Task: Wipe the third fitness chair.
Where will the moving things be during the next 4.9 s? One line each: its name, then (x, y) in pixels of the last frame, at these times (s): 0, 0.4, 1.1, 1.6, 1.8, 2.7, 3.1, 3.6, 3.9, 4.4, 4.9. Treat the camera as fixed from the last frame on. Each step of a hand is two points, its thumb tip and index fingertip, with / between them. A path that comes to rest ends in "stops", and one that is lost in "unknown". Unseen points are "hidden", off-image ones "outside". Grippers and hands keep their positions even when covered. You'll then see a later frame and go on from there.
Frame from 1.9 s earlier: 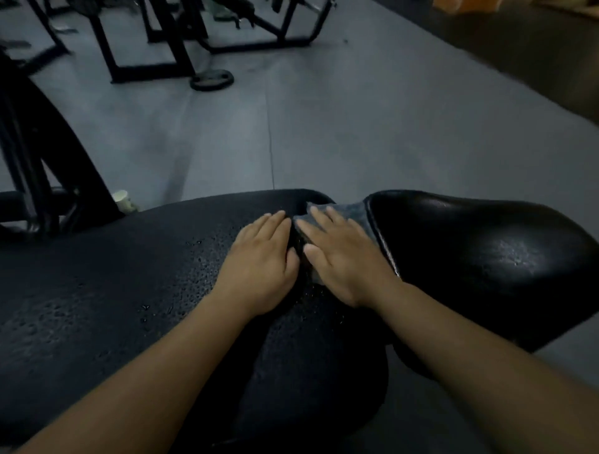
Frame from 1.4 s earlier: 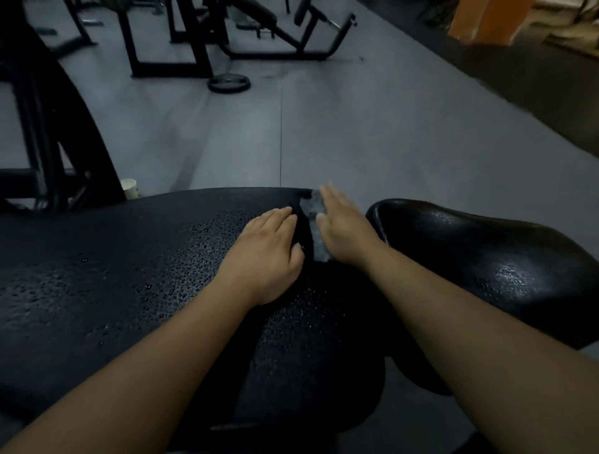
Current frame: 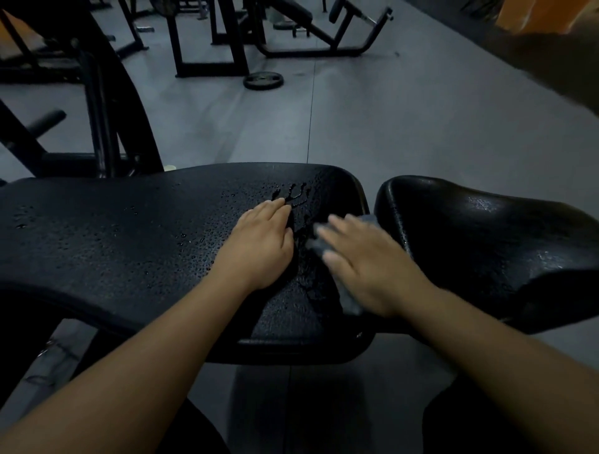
blue-gray cleaning cloth: (348, 257) (342, 256) (331, 239) (330, 199) (311, 212) (310, 217) (308, 232) (337, 236) (313, 282) (306, 281) (325, 259)
left hand: (289, 227)/(288, 203) (289, 227)/(288, 200) (278, 231)/(282, 205) (280, 227)/(277, 198) (270, 210)/(264, 186) (261, 208)/(264, 187) (264, 214)/(262, 192) (264, 223)/(262, 199) (258, 231)/(259, 205) stops
right hand: (325, 249)/(317, 222) (319, 252)/(318, 218) (316, 240)/(300, 227) (308, 198)/(310, 176) (287, 215)/(285, 188) (291, 220)/(281, 194) (287, 236)/(279, 207) (308, 236)/(308, 205) (287, 292)/(275, 257) (359, 217)/(347, 200) (297, 275)/(296, 237)

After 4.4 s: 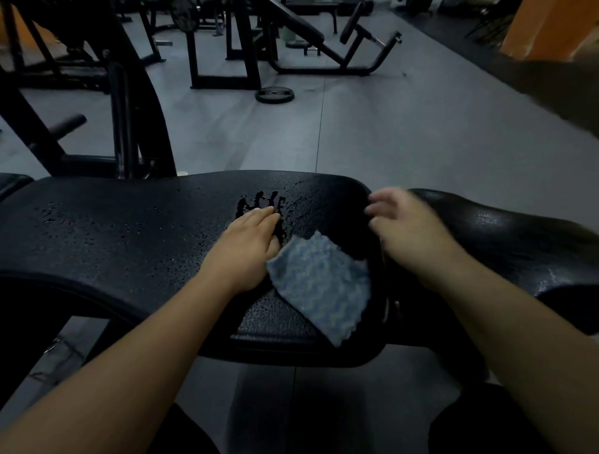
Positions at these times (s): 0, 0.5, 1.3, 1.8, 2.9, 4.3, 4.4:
blue-gray cleaning cloth: (322, 284) (341, 263) (332, 215) (312, 213) (313, 189) (285, 269) (312, 260)
left hand: (278, 233)/(278, 207) (275, 232)/(277, 209) (274, 237)/(278, 211) (266, 228)/(264, 206) (251, 219)/(254, 196) (237, 232)/(242, 209) (237, 231)/(243, 207)
right hand: (375, 224)/(364, 207) (317, 275)/(313, 241) (319, 215)/(320, 192) (282, 214)/(282, 191) (287, 188)/(288, 170) (241, 279)/(247, 245) (269, 259)/(285, 231)

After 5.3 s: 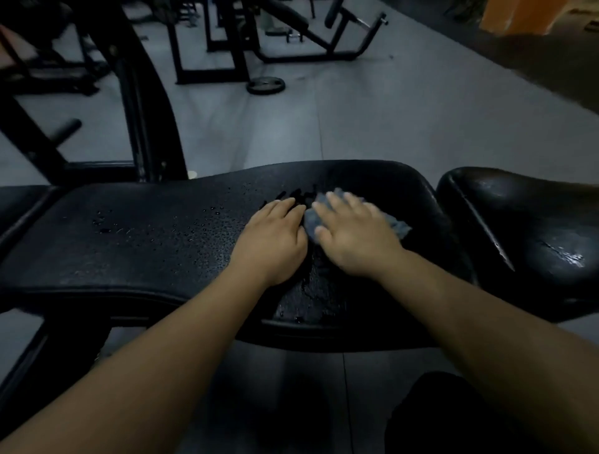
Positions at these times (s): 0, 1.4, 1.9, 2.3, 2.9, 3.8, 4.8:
blue-gray cleaning cloth: (348, 219) (342, 176) (332, 177) (337, 177) (309, 178) (319, 261) (302, 237)
left hand: (302, 223)/(300, 203) (293, 218)/(282, 191) (276, 219)/(277, 195) (271, 219)/(270, 195) (258, 216)/(260, 193) (248, 237)/(253, 214) (237, 248)/(250, 225)
right hand: (318, 224)/(316, 197) (321, 180)/(318, 160) (309, 178)/(308, 160) (313, 176)/(319, 156) (278, 178)/(281, 163) (289, 278)/(278, 244) (261, 241)/(263, 218)

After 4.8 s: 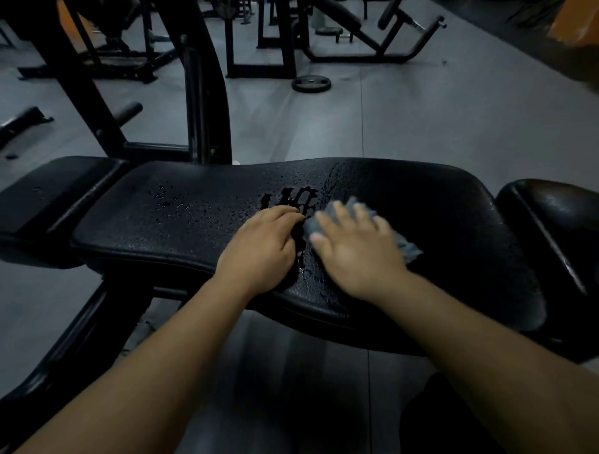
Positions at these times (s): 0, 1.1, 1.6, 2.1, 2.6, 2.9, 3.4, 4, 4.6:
blue-gray cleaning cloth: (356, 230) (342, 204) (323, 264) (356, 215) (349, 187) (354, 187) (344, 176) (316, 189) (328, 179)
left hand: (290, 233)/(303, 213) (279, 210)/(286, 192) (279, 211)/(287, 191) (279, 210)/(287, 191) (286, 204)/(293, 184) (286, 204)/(291, 185) (280, 204)/(283, 194) (275, 196)/(274, 179) (263, 207)/(265, 188)
right hand: (315, 229)/(317, 208) (307, 203)/(306, 184) (282, 280)/(280, 251) (324, 213)/(325, 193) (317, 180)/(320, 167) (327, 186)/(325, 169) (316, 172)/(316, 159) (288, 195)/(281, 179) (303, 178)/(300, 164)

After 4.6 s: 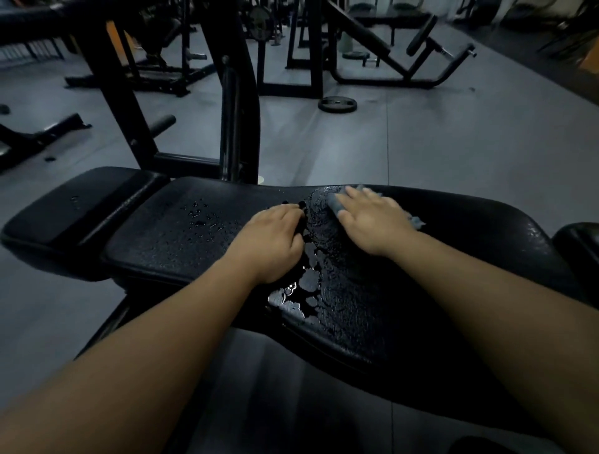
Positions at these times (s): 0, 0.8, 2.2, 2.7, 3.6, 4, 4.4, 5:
blue-gray cleaning cloth: (367, 208) (370, 237) (343, 258) (350, 205) (316, 216) (324, 243) (313, 275) (337, 252)
left hand: (299, 235)/(300, 214) (295, 231)/(301, 207) (287, 231)/(298, 210) (284, 226)/(290, 205) (275, 225)/(278, 206) (274, 229)/(278, 207) (265, 238)/(275, 214) (258, 239)/(272, 219)
right hand: (341, 205)/(337, 189) (334, 237)/(332, 214) (310, 258)/(309, 236) (326, 201)/(333, 180) (281, 215)/(281, 200) (289, 248)/(283, 225) (281, 284)/(265, 254) (303, 248)/(304, 224)

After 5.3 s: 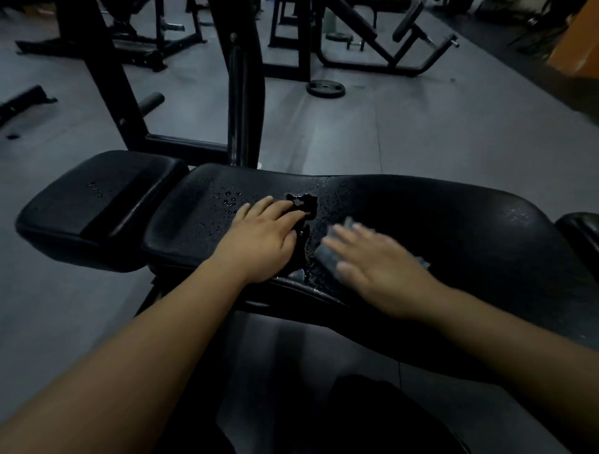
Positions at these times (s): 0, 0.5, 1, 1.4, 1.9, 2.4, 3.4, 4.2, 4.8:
blue-gray cleaning cloth: (363, 253) (346, 234) (336, 249) (340, 225) (342, 188) (318, 199) (342, 219) (323, 213) (308, 215)
left hand: (293, 228)/(301, 209) (286, 228)/(294, 209) (283, 215)/(291, 201) (282, 212)/(286, 195) (283, 201)/(286, 182) (278, 203)/(282, 184) (265, 221)/(270, 197) (247, 227)/(256, 205) (247, 210)/(251, 194)
right hand: (339, 259)/(324, 231) (314, 239)/(305, 215) (313, 265)/(295, 240) (321, 236)/(307, 211) (313, 182)/(315, 169) (290, 206)/(284, 187) (314, 222)/(306, 201) (291, 212)/(289, 191) (286, 222)/(277, 200)

